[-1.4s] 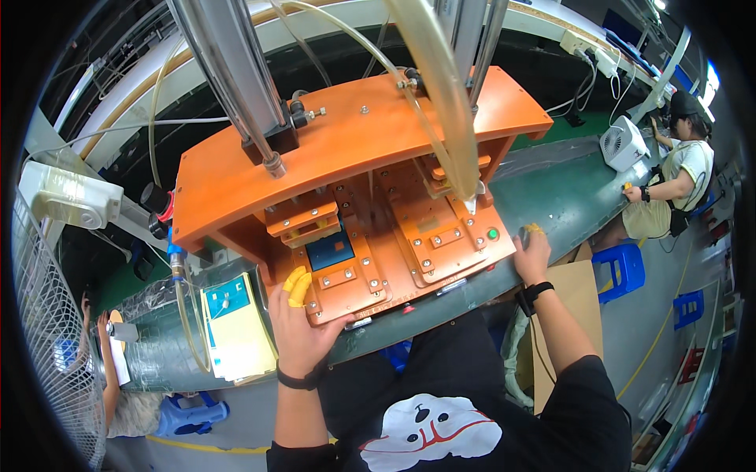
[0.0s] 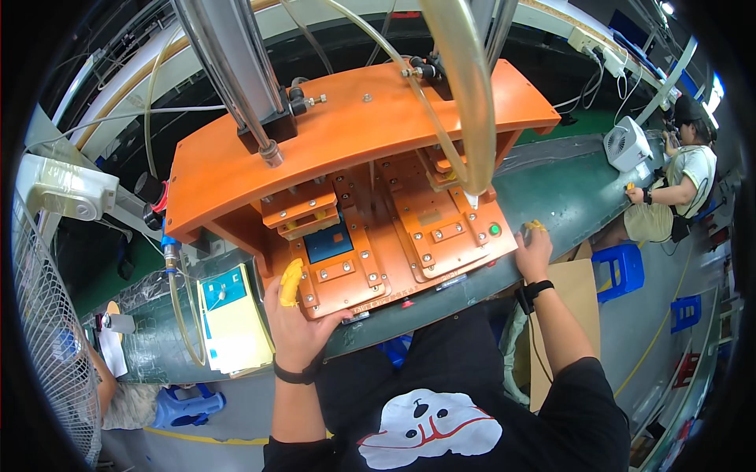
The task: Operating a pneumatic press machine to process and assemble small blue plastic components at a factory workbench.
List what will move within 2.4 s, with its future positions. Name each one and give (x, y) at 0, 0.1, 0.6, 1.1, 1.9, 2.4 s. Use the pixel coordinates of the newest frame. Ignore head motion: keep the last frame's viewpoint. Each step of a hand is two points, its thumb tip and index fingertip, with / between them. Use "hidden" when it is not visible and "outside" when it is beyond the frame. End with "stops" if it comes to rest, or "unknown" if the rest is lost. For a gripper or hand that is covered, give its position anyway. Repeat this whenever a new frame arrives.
small dark gray object: (526, 232) (526, 234) (526, 235) (525, 235) (526, 235) (556, 232)
left hand: (351, 314)/(298, 269) (350, 315)/(298, 269) (346, 312)/(300, 263) (339, 310)/(292, 257) stops
right hand: (520, 235)/(530, 226) (520, 235)/(530, 226) (519, 236)/(530, 225) (517, 237)/(529, 228) (519, 236)/(529, 227) (548, 232)/(555, 225)

